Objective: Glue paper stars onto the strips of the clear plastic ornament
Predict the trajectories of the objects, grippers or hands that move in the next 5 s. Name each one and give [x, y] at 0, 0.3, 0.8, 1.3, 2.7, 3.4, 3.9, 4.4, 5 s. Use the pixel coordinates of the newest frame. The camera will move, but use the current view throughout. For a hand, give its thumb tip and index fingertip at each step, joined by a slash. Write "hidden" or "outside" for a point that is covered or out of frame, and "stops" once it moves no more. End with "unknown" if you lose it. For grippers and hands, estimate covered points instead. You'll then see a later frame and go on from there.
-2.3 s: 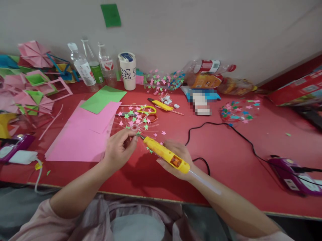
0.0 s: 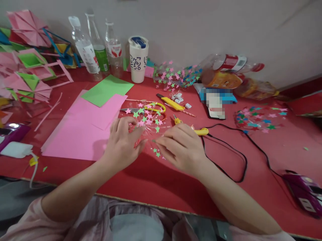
small green paper star: [154, 141] [149, 139] [147, 138] [149, 137] [147, 137] hidden hidden hidden hidden
left hand: [143, 136]/[143, 129] [143, 134]/[145, 131] [142, 135]/[145, 134] [142, 136]/[146, 135] [142, 139]/[146, 135] [143, 134]/[145, 135] [141, 131]/[142, 133] [142, 131]/[143, 133] [143, 133]/[145, 135]
right hand: [158, 141]/[158, 143] [154, 139]/[153, 141] [152, 138]/[151, 142] [152, 136]/[150, 139] [153, 136]/[150, 139] [152, 136]/[149, 137] [152, 135]/[149, 135] [152, 136]/[150, 135] [149, 135]/[149, 135]

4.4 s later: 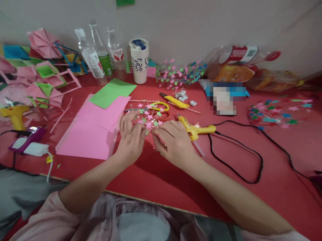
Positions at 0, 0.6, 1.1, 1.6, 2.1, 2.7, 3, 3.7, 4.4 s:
left hand: [144, 130]/[145, 132] [144, 132]/[147, 134] [146, 133]/[148, 134] [133, 123]/[136, 118] [131, 121]/[132, 113] [122, 109]/[119, 111] [122, 111]/[121, 112] [118, 106]/[126, 108] [126, 108]/[131, 111]
right hand: [154, 134]/[152, 134] [151, 134]/[151, 134] [152, 134]/[151, 135] [154, 135]/[151, 129] [151, 133]/[150, 130] [185, 120]/[180, 118] [181, 124]/[176, 123] [172, 131]/[167, 130] [161, 145]/[156, 138]

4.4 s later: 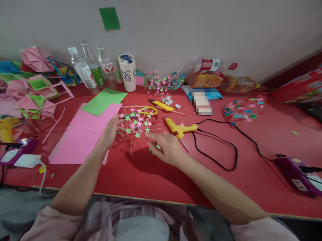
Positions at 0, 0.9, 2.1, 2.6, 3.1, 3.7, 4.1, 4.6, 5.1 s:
yellow hot glue gun: [178, 129] [178, 129] [178, 129] [178, 129] [178, 129] [178, 129] [178, 129] [173, 129] [178, 147]
small green paper star: hidden hidden hidden hidden hidden [157, 153] [154, 155] [147, 149] [143, 141]
left hand: [118, 113]/[123, 116] [112, 110]/[123, 112] [114, 113]/[114, 121] [116, 117]/[113, 115] [139, 143]/[137, 144] [155, 158]/[155, 154] [152, 154]/[152, 158] [145, 148]/[143, 153] [140, 142]/[140, 148]
right hand: [150, 143]/[146, 138] [151, 133]/[148, 133] [146, 144]/[145, 143] [163, 130]/[160, 130] [157, 147]/[159, 147] [160, 151]/[161, 153] [160, 150]/[158, 152] [180, 133]/[175, 126] [168, 147]/[167, 143]

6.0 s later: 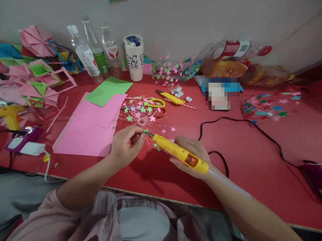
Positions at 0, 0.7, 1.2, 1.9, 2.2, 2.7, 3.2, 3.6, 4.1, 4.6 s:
yellow hot glue gun: [180, 154] [179, 154] [179, 153] [192, 146] [185, 124] [179, 122] stops
small green paper star: [146, 131] [146, 131] [146, 131] [155, 145] [152, 137] [151, 138] [147, 137] [151, 130] [146, 131] [147, 130]
left hand: [142, 134]/[143, 138] [142, 134]/[143, 137] [142, 134]/[143, 137] [148, 145]/[150, 146] [150, 137]/[149, 142] [150, 139]/[148, 143] [146, 136]/[144, 142] [141, 131]/[143, 124] [141, 132]/[146, 127] [142, 132]/[146, 131]
right hand: [167, 155]/[178, 157] [167, 155]/[181, 158] [167, 156]/[181, 158] [174, 144]/[183, 148] [187, 129]/[187, 124] [166, 141]/[162, 142] [152, 139]/[151, 141] [155, 131]/[155, 133] [150, 131]/[152, 135] [150, 131]/[150, 133]

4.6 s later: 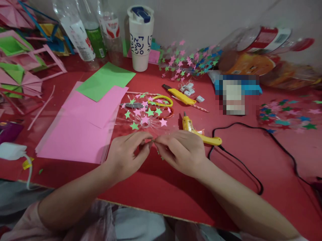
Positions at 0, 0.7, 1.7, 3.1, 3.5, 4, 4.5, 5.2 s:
small green paper star: [153, 140] [151, 140] [150, 137] hidden hidden hidden [153, 135] [151, 133]
left hand: [146, 142]/[151, 140] [149, 142]/[149, 144] [148, 136]/[146, 139] [149, 137]/[147, 139] [149, 137]/[147, 139] [148, 138]/[149, 138] [133, 128]/[136, 119] [117, 106]/[121, 105]
right hand: [157, 141]/[157, 143] [156, 140]/[156, 143] [155, 140]/[153, 140] [156, 138]/[150, 136] [156, 138]/[151, 137] [155, 141]/[156, 144] [166, 139]/[159, 131] [152, 136]/[150, 130]

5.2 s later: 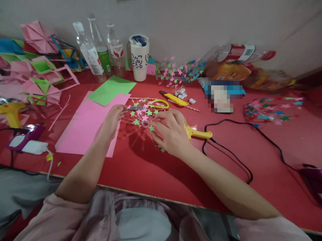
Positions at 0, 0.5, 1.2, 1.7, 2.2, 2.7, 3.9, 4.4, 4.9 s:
clear plastic ornament with stars: [142, 118] [142, 119] [151, 118] [159, 110] [154, 110] [154, 115] [145, 112] [151, 118] [148, 115]
left hand: [123, 108]/[127, 107] [130, 123]/[131, 119] [149, 128]/[147, 119] [158, 125]/[156, 119] [156, 125]/[153, 118] [159, 131]/[154, 122] [144, 120]/[139, 116] unknown
right hand: [152, 128]/[150, 125] [153, 130]/[151, 127] [158, 125]/[159, 128] [171, 119]/[170, 121] [165, 127]/[166, 128] [170, 124]/[168, 130] [187, 136]/[186, 142] [162, 135]/[160, 132] [161, 134]/[157, 130]

